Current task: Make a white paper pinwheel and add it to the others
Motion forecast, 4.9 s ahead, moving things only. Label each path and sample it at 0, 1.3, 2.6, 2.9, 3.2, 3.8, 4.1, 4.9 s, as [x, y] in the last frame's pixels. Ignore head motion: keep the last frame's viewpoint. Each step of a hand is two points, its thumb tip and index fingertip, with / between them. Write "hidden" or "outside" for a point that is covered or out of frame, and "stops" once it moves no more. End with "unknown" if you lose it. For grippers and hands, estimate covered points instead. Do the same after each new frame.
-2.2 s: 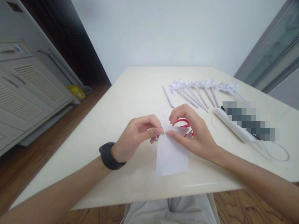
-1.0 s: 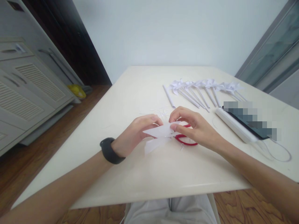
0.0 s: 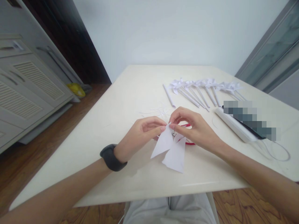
white paper square: [171, 148] [172, 147] [172, 147] [172, 148] [171, 149] [176, 148] [177, 152] [176, 154]
left hand: [167, 128]/[169, 129] [166, 128]/[171, 128] [165, 129]/[168, 132] [166, 127]/[168, 133] [167, 129]/[169, 131] [167, 134]/[166, 134] [169, 138]/[165, 139] [168, 138]/[162, 139]
right hand: [173, 126]/[172, 126] [175, 129]/[167, 129] [170, 129]/[170, 128] [172, 128]/[171, 129] [172, 128]/[172, 130] [169, 133]/[170, 126] [171, 136]/[168, 129] [169, 138]/[169, 127]

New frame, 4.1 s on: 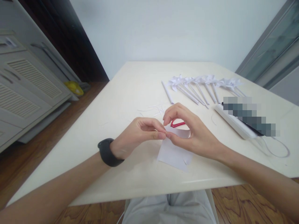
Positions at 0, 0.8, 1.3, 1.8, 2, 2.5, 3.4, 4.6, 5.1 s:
white paper square: [175, 150] [174, 152] [174, 138] [163, 132] [164, 137] [171, 142] [171, 147] [167, 148] [168, 148]
left hand: [167, 136]/[163, 137] [166, 136]/[160, 137] [163, 126]/[160, 131] [146, 105]/[154, 118] [161, 130]/[158, 128] [164, 130]/[162, 129] [165, 127]/[169, 129] stops
right hand: [169, 134]/[166, 127] [167, 136]/[166, 124] [175, 118]/[173, 116] [171, 122]/[173, 124] [170, 124]/[171, 123] [169, 124]/[170, 122] [168, 127]/[167, 121] [169, 125]/[168, 122] [171, 126]/[167, 127]

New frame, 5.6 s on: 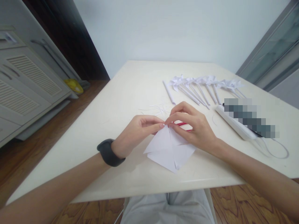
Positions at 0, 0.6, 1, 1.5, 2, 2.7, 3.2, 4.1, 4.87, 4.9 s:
white paper square: [170, 148] [171, 147] [170, 147] [172, 147] [168, 148] [167, 147] [167, 149] [172, 146] [178, 141] [178, 141]
left hand: [166, 125]/[168, 129] [167, 126]/[169, 129] [166, 126]/[167, 130] [168, 129]/[168, 131] [167, 128]/[167, 131] [168, 129]/[169, 131] [167, 127]/[168, 131] [169, 133]/[166, 135] [165, 125]/[161, 130] [165, 124]/[161, 129]
right hand: [173, 124]/[167, 125] [172, 124]/[168, 125] [169, 126]/[170, 126] [172, 124]/[171, 128] [169, 127]/[170, 128] [170, 126]/[171, 128] [169, 128]/[171, 129] [169, 132]/[170, 128] [176, 120]/[174, 115] [176, 120]/[175, 114]

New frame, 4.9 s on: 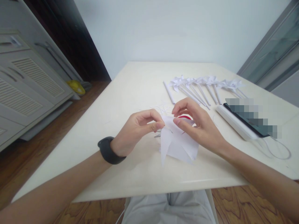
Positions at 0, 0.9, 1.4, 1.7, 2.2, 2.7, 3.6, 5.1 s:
white paper square: [178, 142] [168, 125] [167, 126] [165, 152] [163, 152] [169, 146] [171, 151] [166, 151]
left hand: [165, 125]/[162, 129] [158, 115]/[156, 120] [144, 103]/[143, 119] [166, 123]/[167, 128] [169, 129]/[173, 129] [167, 126]/[166, 128] [167, 127]/[167, 127] [168, 126]/[169, 126]
right hand: [176, 120]/[175, 115] [178, 115]/[177, 117] [178, 115]/[178, 121] [168, 136]/[171, 137] [167, 137]/[171, 139] [168, 129]/[170, 130] [171, 126]/[170, 125] [170, 125]/[172, 127]

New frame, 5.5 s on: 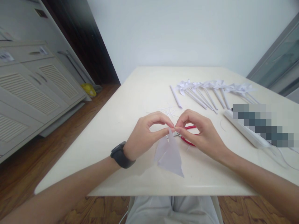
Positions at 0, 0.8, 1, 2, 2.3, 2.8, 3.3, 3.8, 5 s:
white paper square: [169, 153] [161, 146] [161, 147] [158, 144] [158, 144] [164, 120] [161, 123] [159, 130] [161, 134]
red-handled scissors: [183, 135] [183, 135] [183, 135] [183, 135] [182, 133] [186, 112] [187, 105] [177, 118] [177, 124]
left hand: [175, 129]/[175, 130] [174, 128]/[174, 129] [175, 128]/[174, 129] [170, 127]/[171, 128] [169, 126]/[169, 127] [161, 113]/[159, 113] [156, 111]/[158, 113] [158, 119]/[163, 118] [160, 124]/[165, 121]
right hand: [177, 129]/[179, 131] [178, 128]/[178, 130] [178, 129]/[178, 130] [190, 121]/[189, 124] [192, 135]/[188, 129] [194, 120]/[193, 115] [183, 113]/[188, 109] [176, 127]/[179, 118] [179, 130]/[180, 125]

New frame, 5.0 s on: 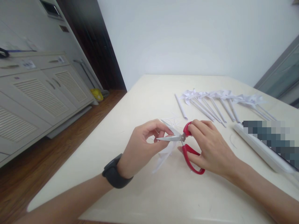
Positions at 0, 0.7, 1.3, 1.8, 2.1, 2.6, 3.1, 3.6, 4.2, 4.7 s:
left hand: [166, 140]/[171, 139] [172, 141]/[172, 138] [168, 139]/[171, 139] [168, 141]/[171, 138] [167, 140]/[171, 139] [168, 140]/[170, 138] [168, 139]/[170, 138] [167, 138]/[171, 139] [168, 141]/[171, 139] [166, 141]/[170, 139]

